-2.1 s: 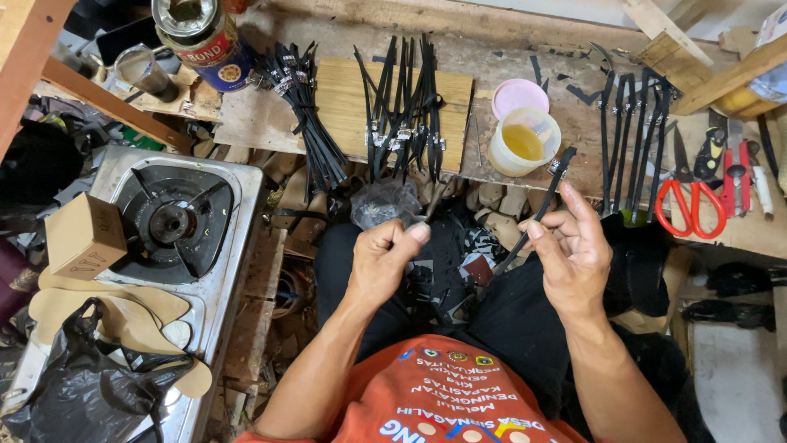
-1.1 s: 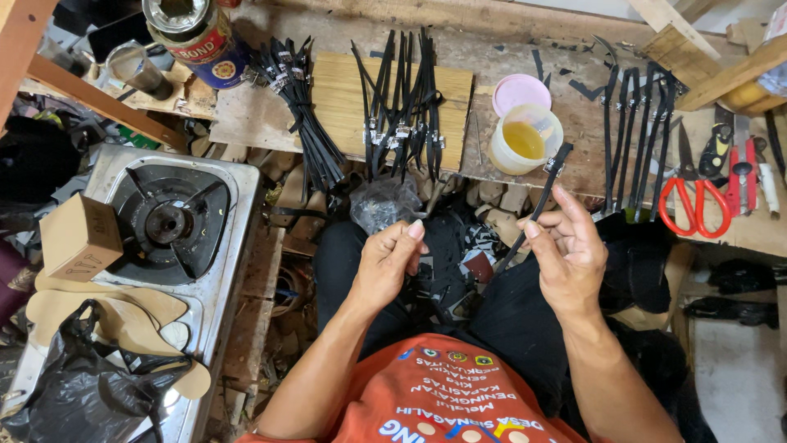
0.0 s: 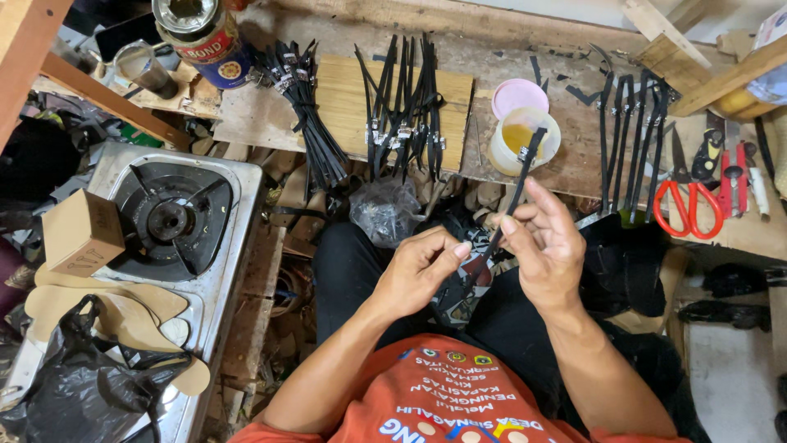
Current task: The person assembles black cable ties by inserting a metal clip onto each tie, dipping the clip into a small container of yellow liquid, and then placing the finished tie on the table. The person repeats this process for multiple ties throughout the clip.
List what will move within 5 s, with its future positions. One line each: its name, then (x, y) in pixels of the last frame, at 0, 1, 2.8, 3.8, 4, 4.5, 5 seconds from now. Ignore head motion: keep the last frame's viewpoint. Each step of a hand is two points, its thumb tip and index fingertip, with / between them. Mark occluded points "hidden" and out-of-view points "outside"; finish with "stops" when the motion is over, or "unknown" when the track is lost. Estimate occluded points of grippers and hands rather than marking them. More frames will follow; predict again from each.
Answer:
black strap with metal buckle: (507, 217) (481, 214) (607, 140) stops
left hand: (466, 248)/(462, 263) (471, 265)/(474, 273) (580, 424)/(601, 413) (408, 117)/(404, 101) (404, 112)/(403, 105) (400, 107)/(394, 105) (406, 112)/(402, 108)
right hand: (506, 224)/(528, 183) (479, 230)/(503, 183) (560, 191)/(575, 165) (535, 226)/(541, 198) (532, 238)/(536, 210) (494, 232)/(497, 208) (515, 182)/(522, 160)

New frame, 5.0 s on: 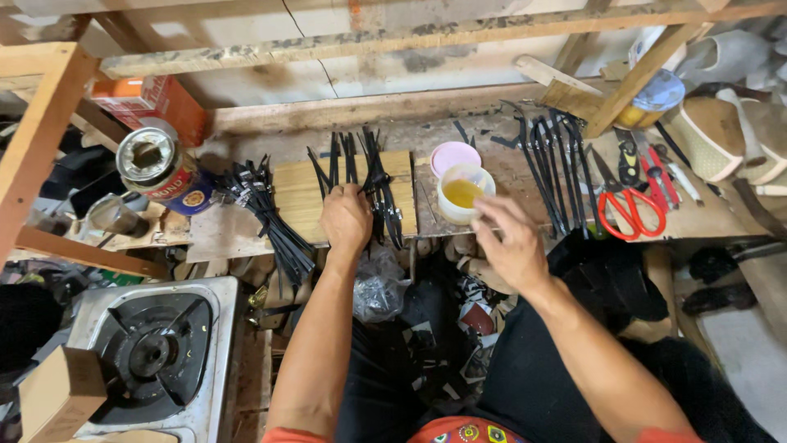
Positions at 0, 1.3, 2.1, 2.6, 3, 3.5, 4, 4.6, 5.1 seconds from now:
black strap with metal buckle: hidden hidden hidden (361, 173) (363, 184) (451, 213) (446, 237) (436, 268) (438, 285)
left hand: (362, 193)/(358, 190) (362, 189)/(355, 187) (364, 187)/(359, 183) (358, 178)/(354, 177) (363, 203)/(366, 194) (434, 254)/(444, 247) (442, 247)/(444, 232) (443, 246)/(442, 222) (448, 262)/(450, 234)
right hand: (474, 229)/(474, 208) (452, 225)/(453, 182) (458, 214)/(475, 203) (455, 208)/(472, 202) (459, 206)/(476, 205) (467, 194)/(496, 142) (457, 212)/(482, 151) (460, 228)/(451, 205) (478, 229)/(455, 211)

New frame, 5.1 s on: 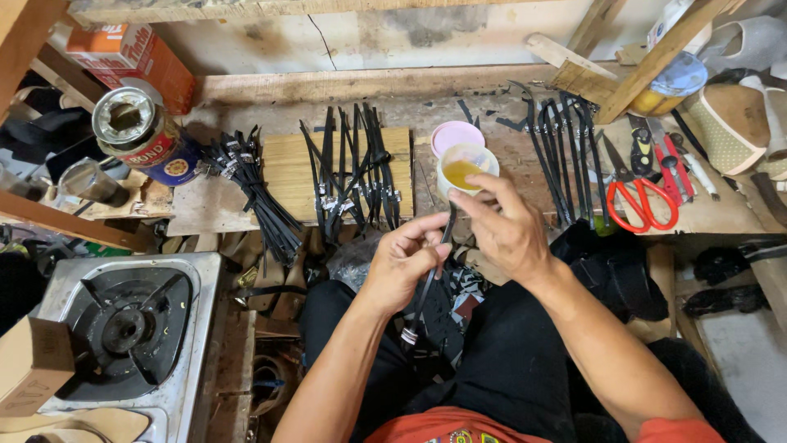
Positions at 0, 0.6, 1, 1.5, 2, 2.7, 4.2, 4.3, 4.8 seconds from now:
black strap with metal buckle: (432, 271) (384, 214) (376, 220) (363, 220) (376, 228) (422, 274) (437, 285) (435, 286) (410, 274)
left hand: (443, 248)/(447, 218) (370, 191)/(367, 187) (351, 200)/(350, 195) (336, 203)/(332, 201) (340, 205)/(340, 203) (423, 245)/(427, 228) (414, 225)/(417, 209) (410, 222)/(412, 208) (402, 221)/(403, 216)
right hand: (476, 214)/(454, 192) (448, 292)/(445, 249) (444, 288)/(440, 248) (447, 299)/(440, 243) (451, 284)/(446, 244) (460, 254)/(455, 221) (443, 297)/(459, 226) (444, 296)/(456, 228) (452, 204)/(465, 172)

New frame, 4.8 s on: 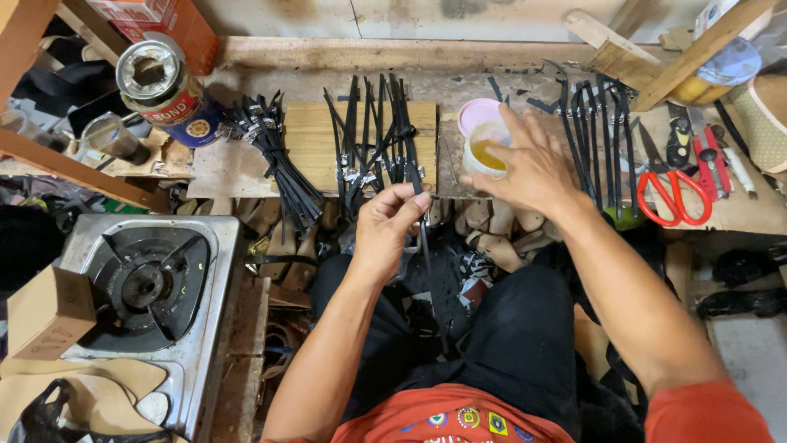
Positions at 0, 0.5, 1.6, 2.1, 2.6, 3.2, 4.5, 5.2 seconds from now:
black strap with metal buckle: (427, 252) (418, 268) (421, 285) (429, 276) (462, 233) (425, 206) (424, 201) (433, 194)
left hand: (423, 198)/(424, 193) (437, 216)/(439, 198) (450, 235)/(454, 202) (444, 220)/(443, 190) (444, 240)/(450, 224) (431, 217)/(437, 220) (429, 206)/(434, 213) (439, 205)/(446, 209)
right hand: (474, 185)/(489, 153) (482, 209)/(478, 186) (488, 208)/(463, 190) (488, 214)/(482, 180) (471, 241)/(505, 174) (471, 268)/(453, 255) (492, 189)/(503, 165) (464, 260)/(443, 244)

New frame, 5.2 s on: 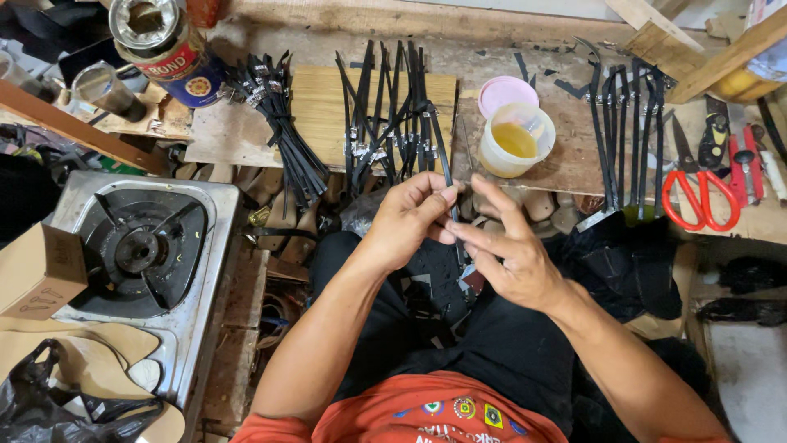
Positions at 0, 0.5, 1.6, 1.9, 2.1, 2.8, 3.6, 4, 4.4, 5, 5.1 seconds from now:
black strap with metal buckle: (446, 178) (440, 171) (621, 109) (589, 130) (595, 130) stops
black strap with metal buckle: hidden hidden hidden hidden hidden hidden (393, 140) (421, 184) (458, 230) (442, 246) (427, 269)
left hand: (451, 189)/(457, 195) (446, 185)/(453, 189) (472, 262)/(474, 243) (458, 277)/(460, 265) (454, 278)/(457, 265) (385, 151)/(373, 139) (424, 159)/(414, 172) (454, 221)/(436, 227) (460, 241)/(456, 227) (446, 237)/(447, 226) (442, 239)/(443, 221)
right hand: (471, 249)/(452, 231) (484, 263)/(465, 251) (617, 108)/(669, 55) (583, 130)/(613, 81) (588, 130)/(619, 84) (534, 220)/(540, 191) (492, 227)/(505, 184) (489, 224)/(502, 172) (484, 229)/(491, 171) (493, 168)/(510, 139) (502, 160)/(518, 141)

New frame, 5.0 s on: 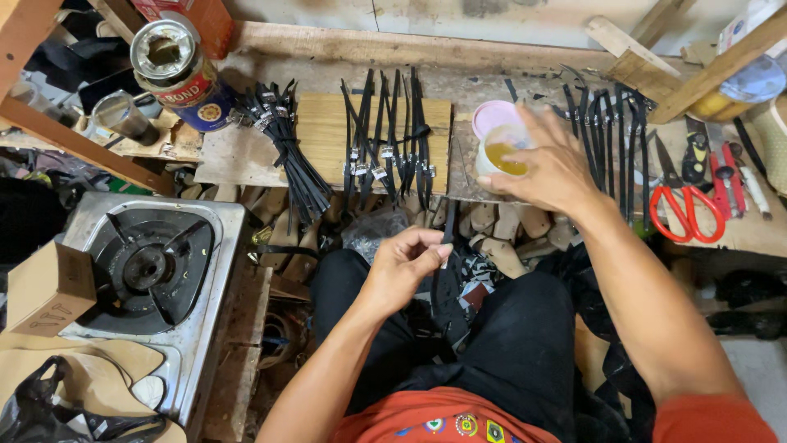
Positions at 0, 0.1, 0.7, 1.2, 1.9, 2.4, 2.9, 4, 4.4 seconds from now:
black strap with metal buckle: (441, 261) (427, 284) (442, 306) (441, 313) (443, 312) (445, 272) (476, 228) (440, 216) (434, 217)
left hand: (445, 251)/(446, 241) (442, 254)/(442, 236) (459, 271)/(462, 245) (462, 279)/(464, 238) (458, 286)/(468, 248) (448, 250)/(444, 221) (470, 303)/(477, 294) (440, 230)/(456, 234) (431, 227)/(449, 229)
right hand: (489, 185)/(504, 158) (497, 177)/(512, 160) (475, 259)/(467, 230) (486, 251)/(466, 237) (490, 242)/(479, 224) (466, 281)/(474, 234) (475, 236)/(514, 173) (480, 265)/(453, 249) (477, 277)/(454, 275)

